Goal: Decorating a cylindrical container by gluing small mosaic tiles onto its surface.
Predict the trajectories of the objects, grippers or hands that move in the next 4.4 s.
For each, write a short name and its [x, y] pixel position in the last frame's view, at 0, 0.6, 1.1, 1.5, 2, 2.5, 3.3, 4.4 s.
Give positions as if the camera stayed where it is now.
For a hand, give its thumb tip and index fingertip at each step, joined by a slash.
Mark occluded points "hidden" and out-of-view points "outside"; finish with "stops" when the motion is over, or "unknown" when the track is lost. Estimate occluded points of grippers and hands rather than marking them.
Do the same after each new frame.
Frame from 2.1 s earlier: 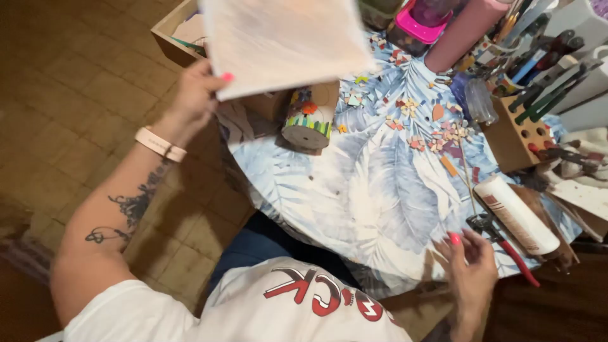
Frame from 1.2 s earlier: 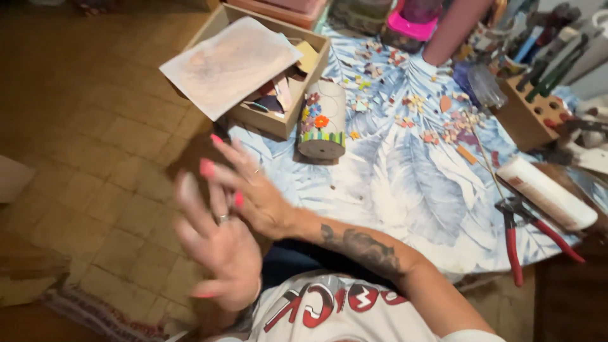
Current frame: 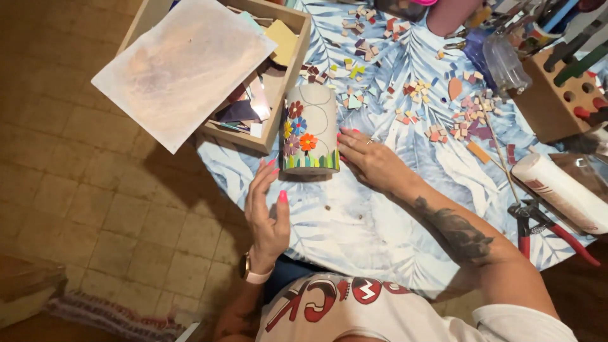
cylindrical container with mosaic flowers: [311, 130] [311, 130] [312, 128] [349, 179] [375, 208] stops
white glue bottle: [562, 194] [562, 194] [562, 194] [562, 194] [562, 194] [562, 194] [562, 194] [537, 248]
left hand: [282, 192]/[278, 173] [282, 199]/[280, 181] [301, 207]/[273, 179] [345, 231]/[308, 186] [368, 256]/[347, 210] [377, 256]/[390, 251] [380, 256]/[389, 244] [369, 258]/[344, 211]
right hand: [341, 156]/[334, 147] [386, 225]/[381, 210] [307, 81]/[319, 103] [351, 129]/[372, 152] [380, 163]/[389, 191] [382, 157]/[386, 180] [514, 202]/[531, 189] [469, 278]/[510, 231]

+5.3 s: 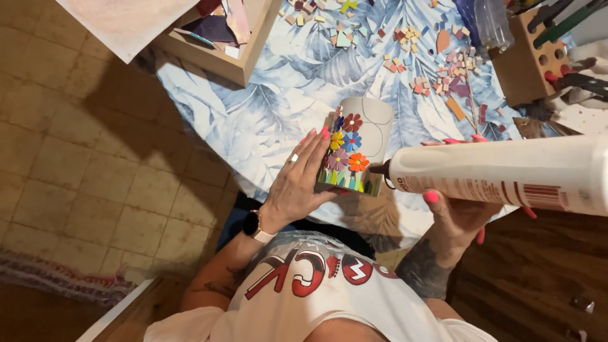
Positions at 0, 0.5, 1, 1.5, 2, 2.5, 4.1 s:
white glue bottle: [494, 172] [493, 182] [491, 192] stops
right hand: [431, 190]/[492, 145] [421, 200]/[511, 187] [472, 199]/[484, 162] [428, 194]/[506, 195] [431, 192]/[510, 196] [472, 207]/[494, 192] [485, 210]/[487, 215]

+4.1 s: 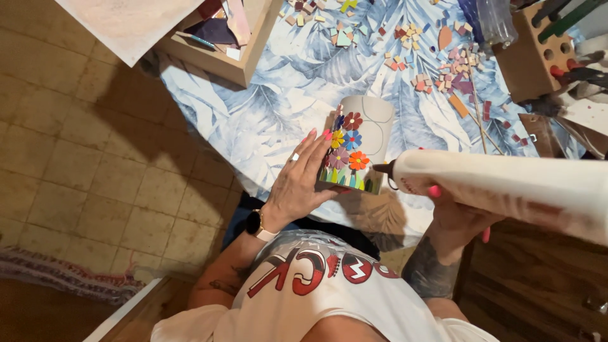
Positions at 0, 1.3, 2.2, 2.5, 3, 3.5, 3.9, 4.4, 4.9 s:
cylindrical container with mosaic flowers: [356, 143] [368, 138] stops
white glue bottle: [494, 187] [466, 136] stops
left hand: [345, 193]/[328, 137] [333, 168]/[325, 132] [329, 167]/[321, 132] [335, 169]/[327, 134] [341, 190]/[332, 132] [340, 187]/[332, 131] [339, 182]/[332, 129] [339, 181]/[331, 130] [341, 186]/[336, 132]
right hand: [488, 204]/[490, 210] [388, 161]/[395, 154] [395, 163]/[398, 154] [394, 162]/[396, 158] [391, 165]/[392, 162] [409, 152]/[414, 143] [407, 158]/[409, 149] [399, 157]/[402, 153] [398, 158]/[405, 155]

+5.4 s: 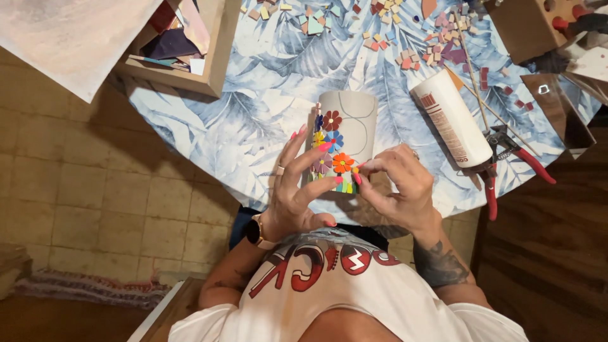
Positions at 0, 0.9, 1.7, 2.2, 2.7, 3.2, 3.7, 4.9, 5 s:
left hand: [336, 235]/[339, 179] [342, 233]/[347, 177] [339, 234]/[345, 178] [346, 232]/[353, 178] [350, 231]/[358, 176] [348, 233]/[354, 174] [351, 230]/[357, 169] [356, 232]/[353, 171] [348, 235]/[348, 171]
right hand: [357, 174]/[365, 169] [366, 172]/[373, 164] [360, 171]/[363, 165] [367, 172]/[373, 166] [366, 171]/[372, 165] [367, 170]/[373, 164] [365, 170]/[371, 163] [380, 161]/[384, 153] [398, 145]/[401, 139]

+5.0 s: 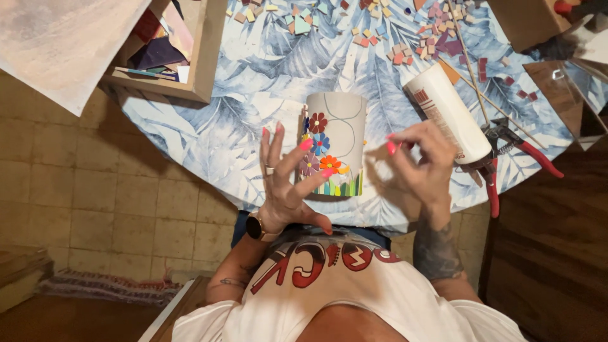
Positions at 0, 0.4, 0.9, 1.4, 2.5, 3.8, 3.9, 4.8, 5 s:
small yellow mosaic tile: [365, 143] [365, 143] [374, 151] [348, 177] stops
left hand: [332, 239]/[330, 174] [321, 233]/[311, 162] [319, 236]/[313, 166] [321, 238]/[318, 170] [321, 248]/[327, 191] [322, 246]/[329, 189] [322, 246]/[330, 189] [304, 233]/[303, 174] [308, 231]/[303, 169]
right hand: [386, 144]/[390, 138] [372, 151]/[374, 139] [376, 157]/[380, 153] [350, 181]/[356, 175] [357, 188]/[357, 184] [354, 187]/[354, 183] [353, 188]/[352, 184] [384, 150]/[385, 138] [373, 153]/[371, 138]

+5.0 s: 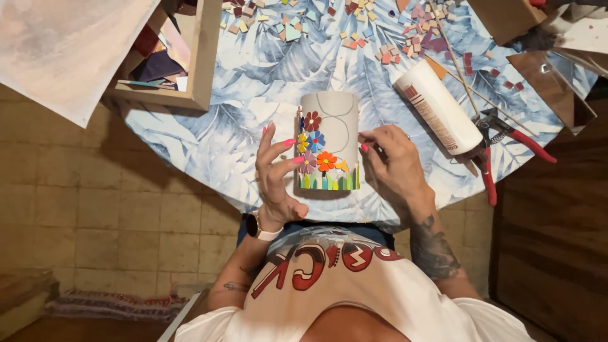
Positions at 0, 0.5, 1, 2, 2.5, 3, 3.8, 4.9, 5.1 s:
small yellow mosaic tile: hidden hidden [360, 143] [364, 147] [337, 171] stops
left hand: [305, 222]/[297, 165] [308, 220]/[297, 162] [307, 221]/[295, 162] [310, 229]/[308, 172] [315, 233]/[317, 179] [316, 232]/[318, 179] [322, 230]/[324, 177] [314, 226]/[312, 173] [304, 221]/[292, 165]
right hand: [366, 147]/[362, 133] [372, 145]/[369, 141] [362, 146]/[364, 142] [367, 149]/[372, 145] [337, 174]/[344, 168] [333, 175]/[338, 168] [343, 183]/[342, 179] [379, 155]/[377, 148] [383, 141]/[384, 132]

